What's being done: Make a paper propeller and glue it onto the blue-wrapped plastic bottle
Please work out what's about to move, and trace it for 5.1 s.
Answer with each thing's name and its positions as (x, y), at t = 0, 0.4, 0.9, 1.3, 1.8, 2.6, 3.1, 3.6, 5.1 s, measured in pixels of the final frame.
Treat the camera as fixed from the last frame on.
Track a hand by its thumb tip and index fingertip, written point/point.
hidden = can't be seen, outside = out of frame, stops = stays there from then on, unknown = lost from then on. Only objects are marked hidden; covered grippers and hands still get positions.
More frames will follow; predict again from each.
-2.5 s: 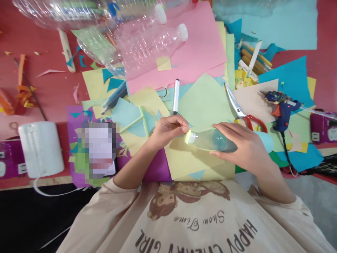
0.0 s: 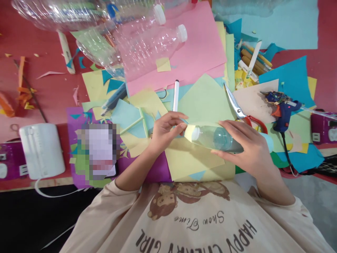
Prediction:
blue-wrapped plastic bottle: (231, 140) (230, 131) (229, 131) (228, 134) (227, 135) (226, 135) (226, 134) (227, 134) (228, 136)
light green paper strip: (189, 132) (192, 119) (191, 120) (187, 124) (186, 125) (186, 125) (186, 124) (186, 125) (188, 126)
left hand: (185, 124)/(186, 121) (194, 153)/(194, 110) (182, 135)/(193, 110) (186, 120)/(185, 119) (186, 121)/(183, 128) (185, 120)/(180, 129) (185, 121)/(180, 129) (184, 121)/(180, 129) (186, 120)/(185, 128)
right hand: (213, 146)/(216, 124) (211, 136)/(217, 113) (211, 136)/(217, 114) (209, 136)/(215, 118) (208, 137)/(213, 119) (207, 135)/(211, 118) (207, 135)/(211, 119) (208, 135)/(211, 119) (210, 139)/(218, 121)

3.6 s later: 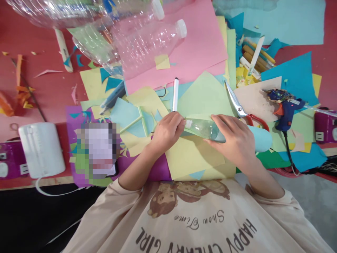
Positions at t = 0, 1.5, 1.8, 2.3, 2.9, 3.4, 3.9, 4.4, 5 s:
blue-wrapped plastic bottle: (227, 134) (229, 136) (230, 137) (229, 137) (231, 134) (239, 115) (233, 41) (235, 43) (235, 43)
light green paper strip: (185, 124) (188, 125) (189, 127) (188, 126) (189, 121) (177, 110) (182, 116) (188, 121) (189, 117)
white marker with black ends: (175, 96) (175, 96) (175, 96) (175, 96) (175, 96) (175, 96) (175, 96) (177, 97) (224, 88)
left hand: (184, 120)/(180, 128) (186, 118)/(184, 127) (189, 119)/(183, 127) (189, 119)/(184, 126) (191, 126)/(187, 111) (174, 108)/(177, 106) (177, 111)/(184, 108) (191, 125)/(189, 115) (192, 122)/(187, 104)
right hand: (208, 134)/(211, 118) (210, 138)/(218, 119) (210, 141)/(219, 122) (209, 140)/(218, 121) (212, 136)/(217, 117) (217, 122)/(225, 93) (207, 54)/(212, 17) (177, 93)/(178, 90) (218, 85)/(216, 75)

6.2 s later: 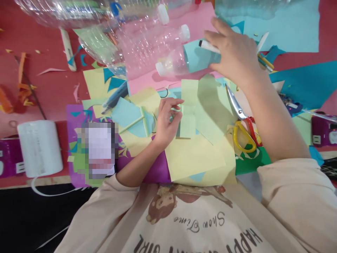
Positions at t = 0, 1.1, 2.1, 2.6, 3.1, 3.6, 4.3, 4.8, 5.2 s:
blue-wrapped plastic bottle: (200, 55) (207, 69) stops
light green paper strip: (189, 109) (189, 109) (190, 113) (194, 119) (197, 119) stops
white marker with black ends: (213, 48) (215, 120) (203, 132) (215, 110) (234, 101) (221, 109) (214, 112) (213, 114) (213, 116)
left hand: (180, 111)/(183, 103) (195, 128)/(196, 129) (187, 121)/(190, 105) (191, 128)/(192, 106) (194, 127)/(193, 105) (195, 127)/(192, 105) (195, 127)/(192, 105) (193, 126)/(192, 106) (193, 126)/(193, 105)
right hand: (214, 67)/(205, 34) (199, 124)/(204, 124) (195, 138)/(188, 135) (217, 112)/(206, 94) (223, 99)/(219, 98) (207, 109)/(209, 112) (205, 114)/(208, 118) (203, 117)/(205, 120) (203, 120)/(204, 123)

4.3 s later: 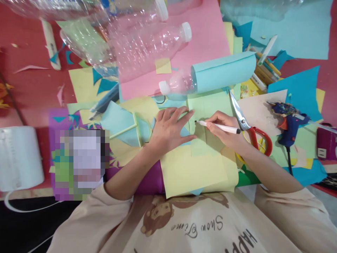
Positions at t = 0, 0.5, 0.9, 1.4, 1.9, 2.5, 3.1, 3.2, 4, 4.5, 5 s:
white marker with black ends: (218, 126) (216, 128) (216, 130) (217, 131) (224, 127) (219, 126) (223, 128) (223, 128) (221, 134) (220, 135) (224, 133)
right hand: (207, 124)/(210, 128) (204, 128)/(206, 131) (203, 131)/(205, 134) (204, 131)/(207, 135) (211, 125)/(214, 131) (207, 124)/(208, 128) (210, 123)/(217, 131) (211, 123)/(218, 132) (210, 131)/(215, 139) (209, 132)/(213, 140) (212, 129)/(219, 137)

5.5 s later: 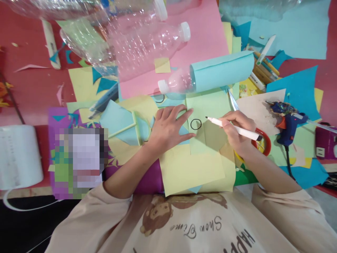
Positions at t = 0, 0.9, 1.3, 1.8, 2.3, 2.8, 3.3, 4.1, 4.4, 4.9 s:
white marker with black ends: (234, 129) (220, 130) (217, 131) (216, 133) (215, 136) (215, 138) (216, 139) (218, 140) (218, 140) (227, 128)
left hand: (193, 133)/(191, 111) (189, 133)/(190, 110) (189, 132)/(190, 110) (188, 126)/(191, 110) stops
right hand: (221, 121)/(221, 127) (206, 128)/(205, 127) (204, 130)/(205, 132) (202, 133)/(202, 134) (201, 137)/(202, 139) (201, 140)/(205, 144) (202, 143)/(206, 146) (205, 144)/(211, 147) (205, 144)/(213, 147) (212, 126)/(210, 133)

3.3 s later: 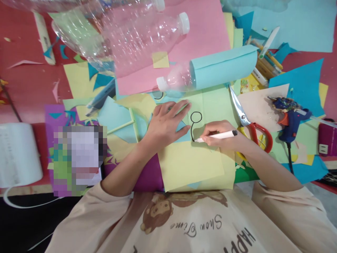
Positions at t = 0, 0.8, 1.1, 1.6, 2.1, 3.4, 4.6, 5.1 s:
light green paper strip: (196, 118) (196, 118) (196, 118) (195, 117) (194, 117) (193, 117) (191, 113) (191, 113)
white marker with black ends: (216, 136) (218, 137) (219, 137) (228, 124) (223, 124) stops
left hand: (188, 125)/(191, 106) (187, 125)/(191, 106) (187, 125)/(191, 106) (188, 124)/(188, 106) (194, 131)/(189, 104) (192, 130)/(188, 104) (191, 126)/(188, 102) (191, 126)/(188, 102)
right hand: (202, 140)/(206, 144) (205, 141)/(212, 145) (205, 141)/(213, 144) (212, 123)/(210, 130) (206, 123)/(207, 124) (206, 125)/(211, 129) (206, 124)/(207, 125) (205, 126)/(209, 129)

